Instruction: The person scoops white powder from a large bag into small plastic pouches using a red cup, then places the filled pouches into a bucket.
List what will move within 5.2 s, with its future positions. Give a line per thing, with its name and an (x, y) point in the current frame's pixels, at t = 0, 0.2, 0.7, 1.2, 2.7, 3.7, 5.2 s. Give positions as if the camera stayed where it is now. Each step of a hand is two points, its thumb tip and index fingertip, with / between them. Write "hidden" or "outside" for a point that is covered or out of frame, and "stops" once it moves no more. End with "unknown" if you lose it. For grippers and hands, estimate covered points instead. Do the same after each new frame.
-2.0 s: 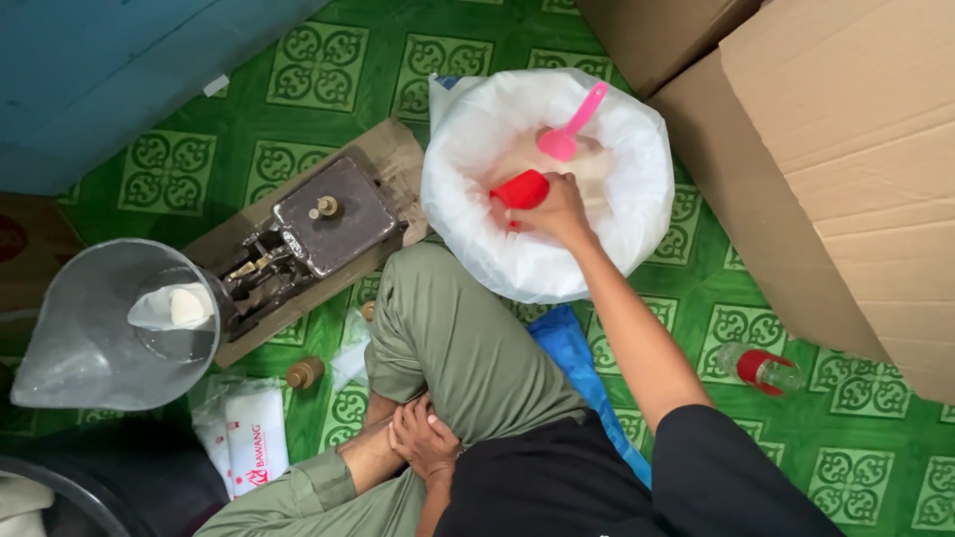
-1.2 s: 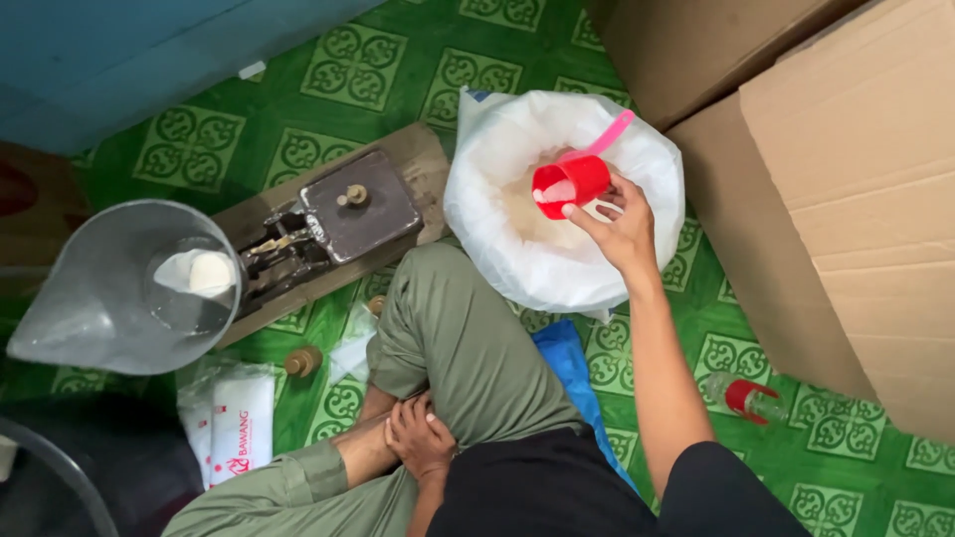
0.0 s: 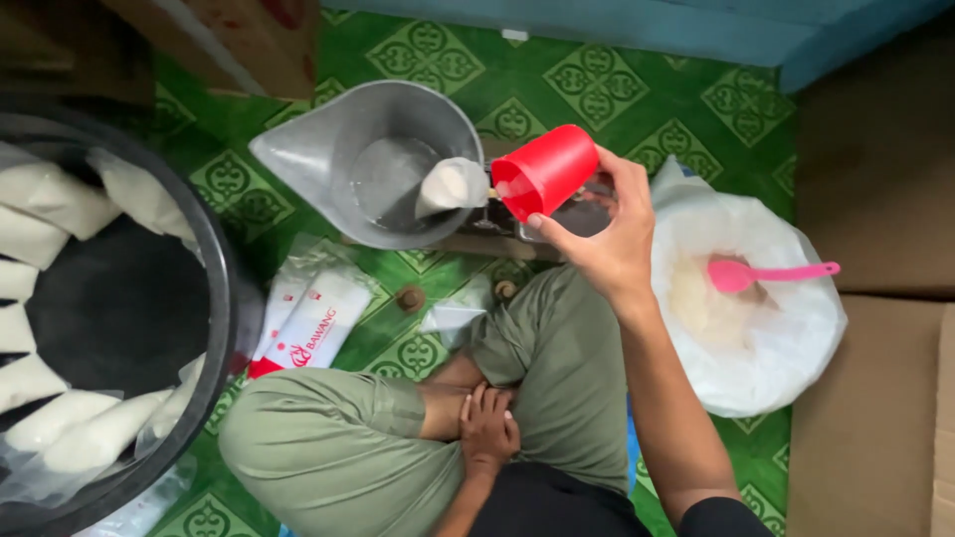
red plastic cup: (545, 172) (507, 154) (471, 149) (462, 148) (755, 260) (714, 284) (753, 266)
left hand: (510, 416)/(507, 390) (507, 416)/(504, 390) (505, 418)/(502, 391) (503, 418)/(500, 393) (508, 414)/(504, 389) (508, 426)/(503, 400) (501, 364)/(486, 349)
right hand: (537, 220)/(586, 151) (500, 207)/(550, 130) (462, 199)/(506, 118) (455, 198)/(496, 118) (746, 286)/(792, 267) (688, 292)/(734, 281) (744, 300)/(788, 260)

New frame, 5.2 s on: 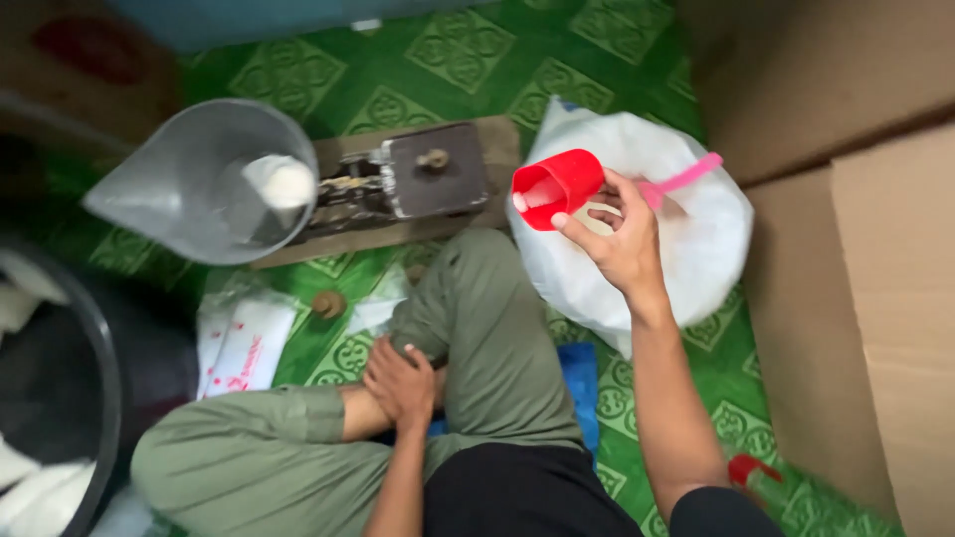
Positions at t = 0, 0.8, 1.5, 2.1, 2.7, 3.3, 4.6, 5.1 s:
red plastic cup: (557, 188) (362, 143) (263, 148) (253, 151) (246, 150) (248, 152) (665, 199) (667, 211)
left hand: (406, 347)/(387, 337) (403, 309)/(403, 329) (398, 306)/(396, 320) (399, 305)/(398, 320) (398, 303)/(396, 315) (399, 304)/(398, 317) (403, 308)/(403, 332) (394, 313)/(391, 330)
right hand: (550, 223)/(595, 172) (362, 189)/(391, 107) (273, 203)/(279, 109) (270, 205)/(265, 113) (268, 203)/(250, 110) (269, 203)/(252, 111) (642, 230)/(704, 196) (643, 241)/(697, 201)

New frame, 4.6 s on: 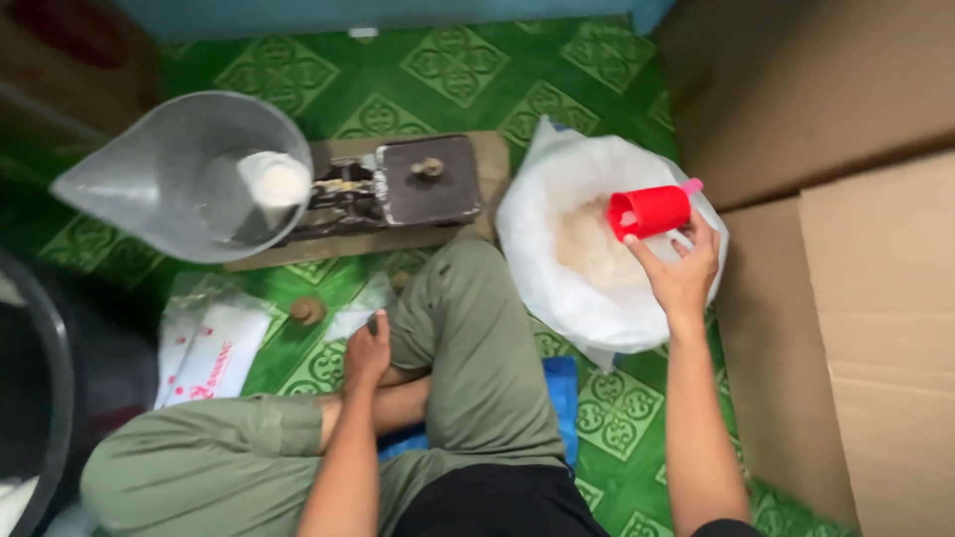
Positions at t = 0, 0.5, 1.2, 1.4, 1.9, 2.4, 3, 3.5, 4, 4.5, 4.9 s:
red plastic cup: (649, 212) (647, 225) (596, 219) (615, 224) (657, 236) (627, 210) (482, 148) (297, 114) (236, 119) (209, 126) (207, 127)
left hand: (380, 311)/(378, 336) (370, 315)/(365, 333) (370, 318)/(365, 336) (370, 317)/(369, 338) (370, 316)/(366, 338) (373, 316)/(365, 330) (385, 307)/(378, 320) (379, 309)/(374, 319) stops
right hand: (627, 241)/(685, 211) (623, 253)/(675, 217) (583, 245)/(615, 214) (599, 245)/(632, 223) (650, 258)/(684, 236) (622, 234)/(653, 204) (477, 187)/(516, 121) (299, 174)/(329, 75) (241, 178)/(259, 78) (237, 178)/(216, 86) (238, 176)/(211, 88)

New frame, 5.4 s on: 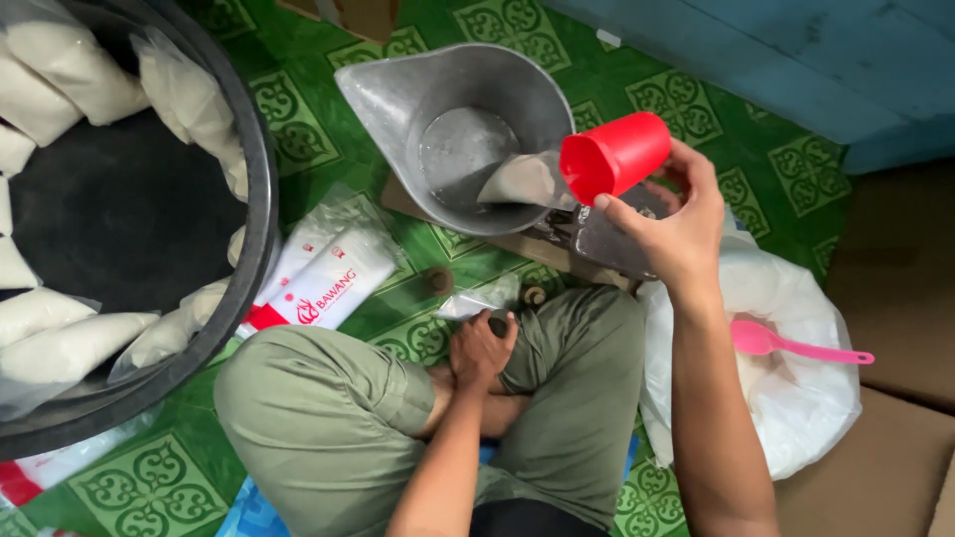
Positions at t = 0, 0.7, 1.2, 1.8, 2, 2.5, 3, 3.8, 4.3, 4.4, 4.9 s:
red plastic cup: (615, 158) (773, 296) (823, 382) (744, 346) (728, 347) (800, 379) (838, 374) (743, 225) (647, 164) (633, 162) (612, 155)
left hand: (507, 316)/(491, 322) (510, 316)/(490, 327) (503, 322)/(484, 329) (504, 322)/(466, 338) (500, 321)/(464, 336) (492, 325)/(468, 333) (498, 321)/(473, 327) (511, 323)/(487, 330) stops
right hand: (594, 203)/(661, 144) (754, 328)/(805, 290) (779, 398)/(862, 393) (720, 361)/(763, 349) (706, 364)/(743, 350) (790, 393)/(818, 389) (822, 398)/(861, 383) (720, 271)/(789, 216) (608, 218)/(698, 145) (595, 217)/(687, 141) (576, 211)/(667, 129)

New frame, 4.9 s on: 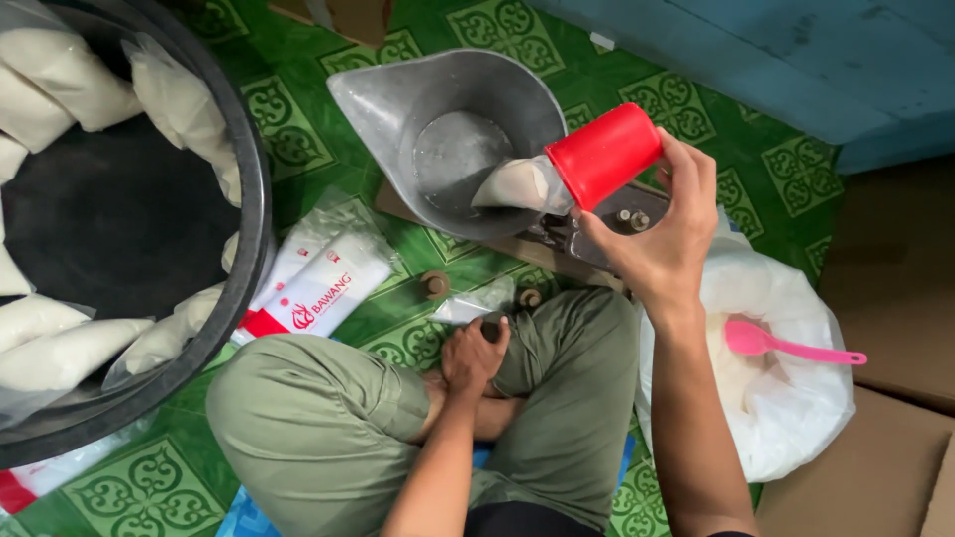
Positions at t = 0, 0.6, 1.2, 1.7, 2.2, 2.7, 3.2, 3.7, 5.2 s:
red plastic cup: (604, 155) (599, 150) (606, 155) (710, 219) (792, 348) (774, 367) (723, 347) (776, 365) (719, 204)
left hand: (503, 320)/(483, 328) (501, 320)/(483, 329) (499, 318)/(480, 328) (502, 317)/(482, 326) (500, 320)/(481, 328) (494, 392)/(472, 375) (492, 447)/(490, 405) (493, 440)/(486, 412) (499, 400)/(482, 388)
right hand: (570, 210)/(659, 129) (568, 207)/(650, 124) (575, 210)/(657, 140) (680, 259)/(752, 210) (771, 370)/(821, 356) (749, 379)/(804, 368) (703, 355)/(736, 347) (764, 386)/(797, 375) (709, 255)/(767, 195)

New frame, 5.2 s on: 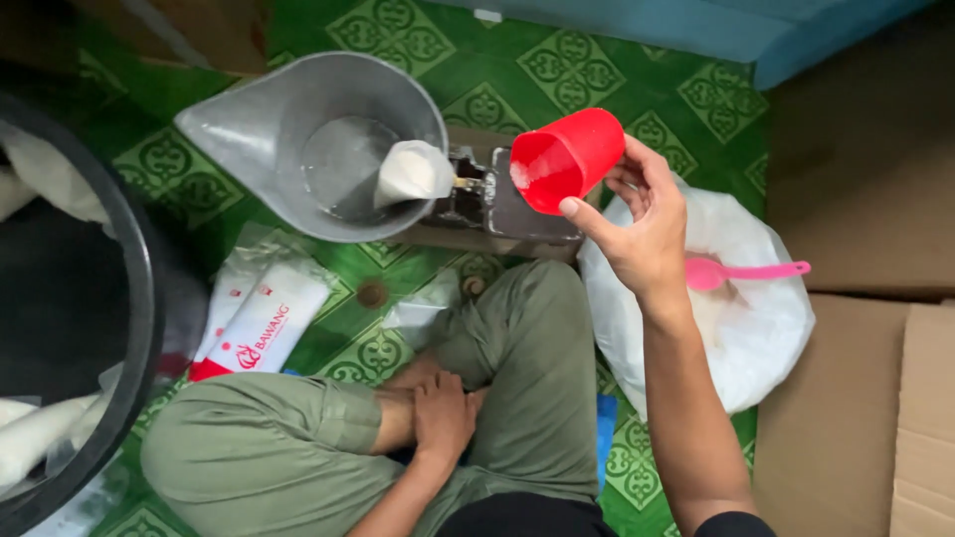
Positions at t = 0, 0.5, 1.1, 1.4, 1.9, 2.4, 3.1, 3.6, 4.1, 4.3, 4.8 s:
red plastic cup: (567, 160) (458, 125) (408, 123) (400, 124) (426, 123) (564, 163) (727, 267) (729, 294) (677, 284) (671, 283) (708, 298)
left hand: (469, 395)/(450, 387) (471, 404)/(450, 394) (472, 406)/(450, 395) (471, 405)/(449, 394) (469, 402)/(448, 393) (463, 404)/(446, 386) (444, 411)/(445, 382) (436, 424)/(425, 387) (438, 431)/(430, 396) stops
right hand: (571, 210)/(610, 140) (459, 182)/(498, 97) (410, 181)/(440, 88) (406, 184)/(432, 87) (423, 183)/(465, 97) (560, 215)/(610, 147) (708, 292)/(763, 268) (704, 312)/(756, 287) (661, 302)/(702, 279) (651, 293)/(688, 280) (702, 320)/(726, 306)

